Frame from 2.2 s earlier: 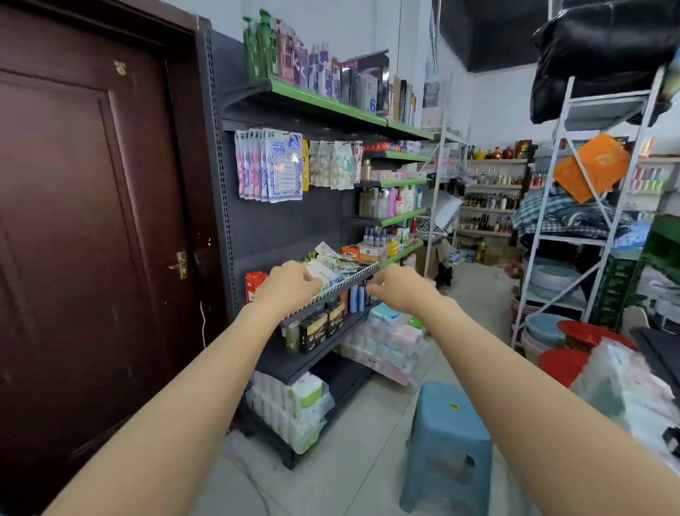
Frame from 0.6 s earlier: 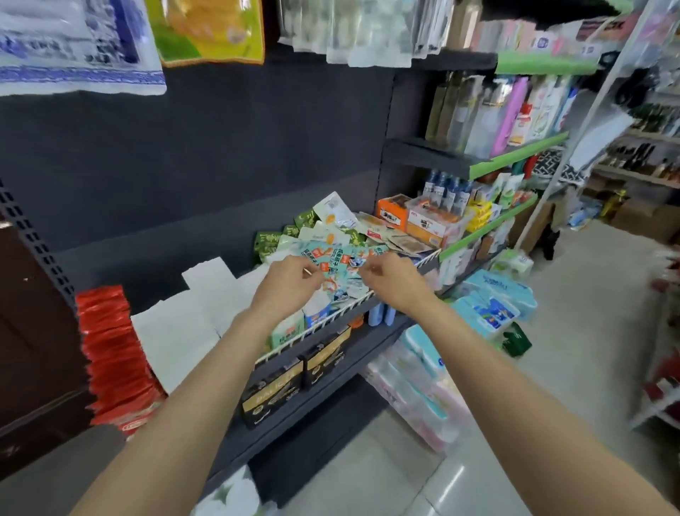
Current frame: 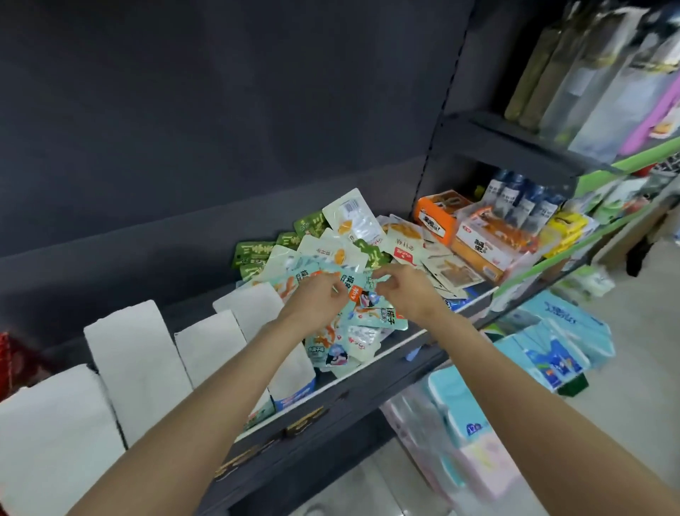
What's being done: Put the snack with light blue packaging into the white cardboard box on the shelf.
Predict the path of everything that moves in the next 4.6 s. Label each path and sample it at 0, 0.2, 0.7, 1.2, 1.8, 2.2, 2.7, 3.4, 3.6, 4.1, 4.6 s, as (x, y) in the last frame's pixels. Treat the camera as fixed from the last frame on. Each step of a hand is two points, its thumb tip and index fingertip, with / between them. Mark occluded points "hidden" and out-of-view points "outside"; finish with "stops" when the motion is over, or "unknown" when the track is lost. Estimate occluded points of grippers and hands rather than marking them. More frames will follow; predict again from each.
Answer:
light blue snack packet: (359, 291) (359, 291) (359, 291) (359, 291) (330, 244) (215, 280) (232, 356) (243, 411) (247, 414) (246, 404) (246, 404)
left hand: (344, 288)/(345, 293) (346, 284)/(344, 287) (362, 307)/(337, 272) (361, 306)/(332, 283) (326, 230)/(340, 237) (152, 327)/(160, 313) (184, 429)/(186, 410) (206, 425)/(220, 408) (208, 434)/(222, 421) (242, 369)/(253, 361) (339, 313)/(311, 291)
right hand: (377, 282)/(370, 275) (381, 278)/(373, 271) (371, 304)/(364, 271) (374, 305)/(358, 278) (340, 267)/(328, 240) (221, 293)/(212, 287) (229, 366)/(217, 351) (250, 406)/(240, 399) (253, 407)/(245, 400) (293, 355)/(270, 345) (347, 310)/(334, 281)

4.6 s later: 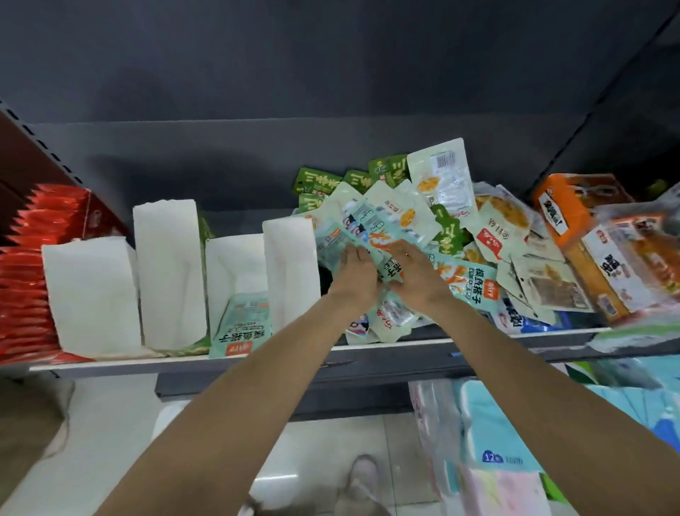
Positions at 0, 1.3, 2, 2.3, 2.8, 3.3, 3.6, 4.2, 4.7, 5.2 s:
light blue snack packet: (385, 266) (240, 303) (239, 317) (239, 322) (239, 322) (239, 322) (239, 322) hidden hidden hidden
light blue snack packet: hidden (395, 314) (395, 314) (395, 314) (420, 282) (328, 243) (228, 278) (237, 330) (243, 309) (243, 309)
left hand: (376, 282)/(356, 246) (204, 306)/(220, 293) (278, 336)/(282, 307) (378, 303)/(378, 278) (393, 279)/(390, 248) (312, 248)/(306, 195) (207, 282)/(203, 285) (203, 343)/(222, 333) (267, 319)/(288, 302) (395, 295)/(391, 252)
right hand: (389, 281)/(388, 243) (248, 309)/(245, 297) (329, 292)/(315, 281) (404, 282)/(417, 251) (415, 250)/(412, 239) (344, 240)/(334, 229) (252, 283)/(250, 264) (251, 338)/(247, 328) (328, 305)/(317, 292) (419, 295)/(432, 252)

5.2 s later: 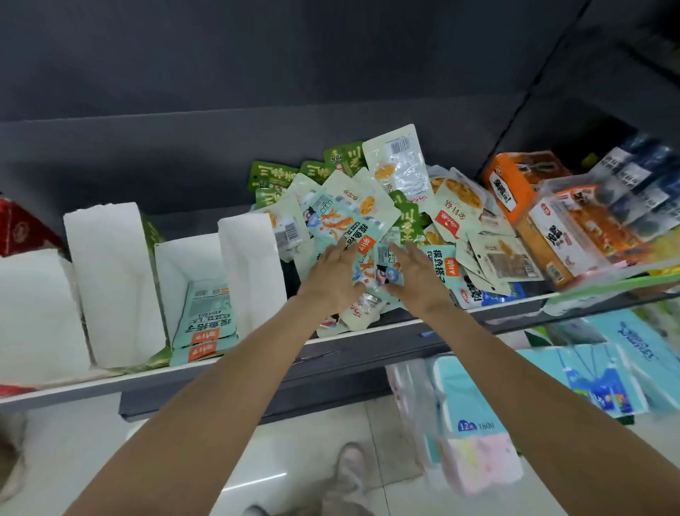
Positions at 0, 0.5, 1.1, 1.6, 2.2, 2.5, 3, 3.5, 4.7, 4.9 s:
light blue snack packet: (425, 263) (409, 271) (264, 249) (201, 319) (201, 317) (201, 317) (201, 317) (201, 317) hidden hidden
light blue snack packet: (322, 286) (322, 286) (322, 286) (322, 286) (330, 278) (334, 273) (341, 265) (200, 259) (203, 319) (203, 319)
light blue snack packet: hidden hidden hidden (379, 290) (379, 290) (379, 290) (379, 290) (379, 290) (364, 279) (378, 276)
left hand: (361, 283)/(354, 241) (386, 255)/(376, 264) (204, 256)/(196, 261) (154, 320)/(159, 300) (241, 292)/(246, 279) (340, 286)/(328, 263) (350, 263)/(319, 228) (164, 261)/(140, 254) (328, 287)/(336, 264) (357, 275)/(348, 270)
right hand: (384, 280)/(393, 237) (384, 284)/(395, 252) (290, 255)/(304, 264) (212, 322)/(194, 316) (284, 285)/(274, 272) (366, 291)/(373, 256) (352, 256)/(357, 267) (215, 263)/(215, 248) (370, 294)/(384, 257) (389, 293)/(398, 248)

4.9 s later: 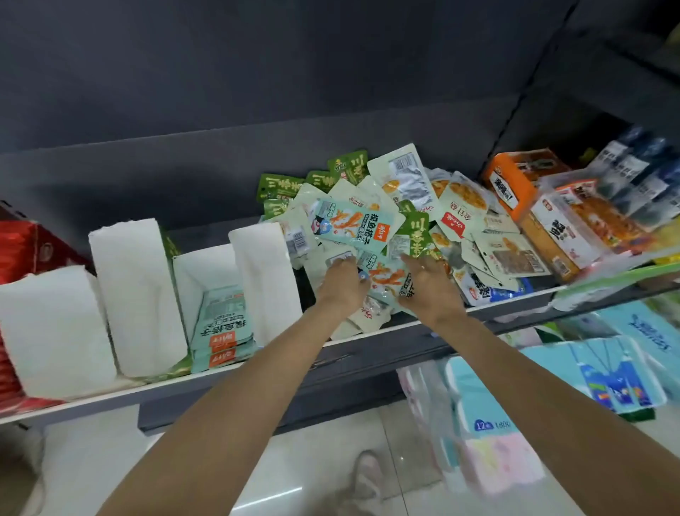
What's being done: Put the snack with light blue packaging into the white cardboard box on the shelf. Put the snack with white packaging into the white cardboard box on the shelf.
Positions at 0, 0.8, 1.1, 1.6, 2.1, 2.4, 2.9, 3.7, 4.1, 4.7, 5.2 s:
light blue snack packet: (387, 278) (371, 256) (266, 256) (211, 328) (218, 326) (222, 324) (222, 324) (222, 324) hidden hidden hidden
light blue snack packet: (355, 225) (355, 225) (355, 225) (355, 225) (355, 225) (355, 225) (355, 231) (242, 248) (221, 323) stops
left hand: (366, 278)/(356, 273) (326, 228)/(319, 227) (199, 253)/(192, 253) (168, 315)/(179, 299) (229, 281)/(239, 267) (357, 260)/(356, 232) (369, 252)/(357, 226) (173, 280)/(175, 266) (153, 332)/(172, 313) (169, 312)/(173, 280) (347, 293)/(341, 272)
right hand: (398, 293)/(404, 249) (392, 255)/(394, 255) (293, 252)/(297, 259) (222, 328)/(211, 322) (278, 272)/(272, 271) (385, 259)/(393, 231) (404, 251)/(394, 223) (231, 255)/(230, 232) (231, 307)/(204, 294) (214, 337)/(216, 313) (379, 286)/(383, 254)

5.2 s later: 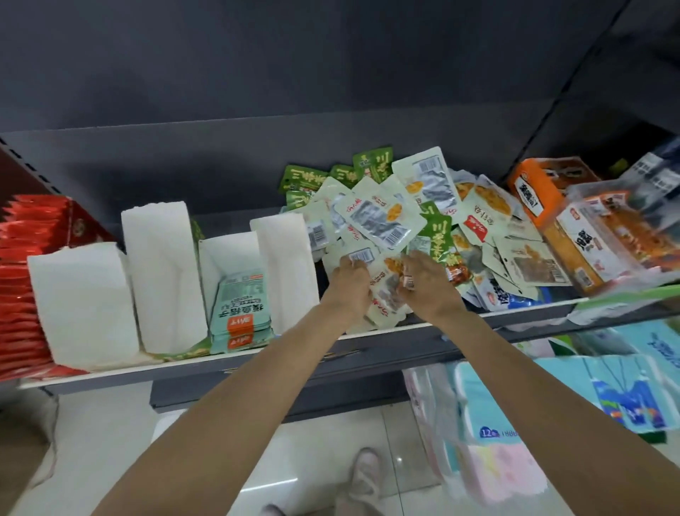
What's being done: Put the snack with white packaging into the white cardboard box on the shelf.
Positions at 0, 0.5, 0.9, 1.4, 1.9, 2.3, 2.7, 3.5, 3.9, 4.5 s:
white enoki snack packet: (389, 280) (376, 269) (313, 229) (127, 297) (64, 317) (82, 359) (86, 354) (81, 357) stops
white enoki snack packet: (379, 215) (379, 215) (379, 215) (379, 215) (379, 215) (379, 215) (379, 215) (379, 215) (369, 219) (305, 205)
left hand: (364, 289)/(360, 268) (358, 244)/(350, 249) (280, 203)/(302, 218) (53, 288)/(53, 293) outside (13, 362)/(30, 357) (35, 358)/(51, 342) (369, 242)/(360, 235) (353, 214)/(353, 223) (282, 206)/(262, 185)
right hand: (396, 285)/(402, 253) (403, 292)/(395, 240) (347, 249)/(334, 222) (128, 299)/(139, 277) (47, 317)/(64, 295) (79, 351)/(80, 339) (70, 361)/(65, 338) (388, 248)/(397, 210) (384, 236)/(388, 210) (328, 208)/(313, 196)

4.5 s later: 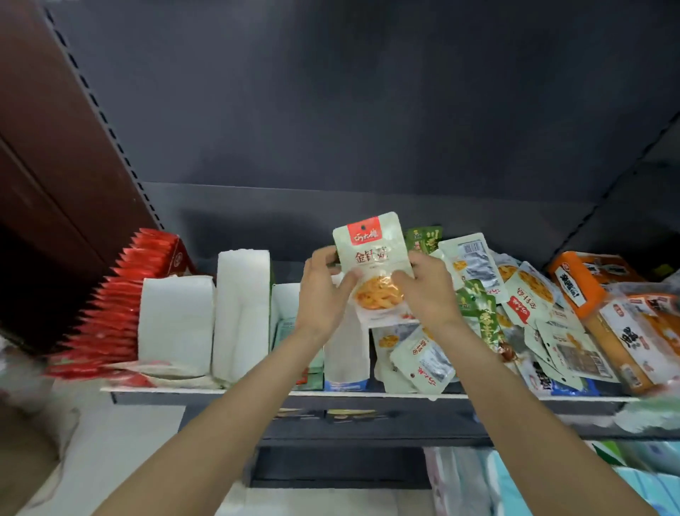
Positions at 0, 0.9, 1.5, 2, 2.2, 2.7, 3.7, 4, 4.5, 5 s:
white enoki snack packet: (375, 268) (151, 327) (149, 368) (149, 385) (149, 385) (149, 385) (149, 385) (149, 385) (149, 385) hidden
white enoki snack packet: (426, 362) (426, 362) (426, 362) (426, 362) (426, 362) (432, 360) (267, 285) (168, 314) (139, 332) (154, 363)
left hand: (358, 266)/(342, 248) (110, 319)/(112, 314) (127, 346)/(143, 345) (154, 348)/(166, 345) (244, 332)/(254, 330) (414, 348)/(397, 320) (236, 285)/(237, 283) (139, 317)/(123, 282) (106, 329)/(97, 316) (108, 348)/(130, 349)
right hand: (396, 274)/(383, 262) (177, 342)/(181, 328) (167, 350)/(171, 359) (200, 342)/(193, 347) (285, 327)/(272, 328) (447, 365)/(437, 327) (277, 296)/(276, 281) (179, 325)/(192, 302) (158, 340)/(172, 321) (182, 361)/(185, 349)

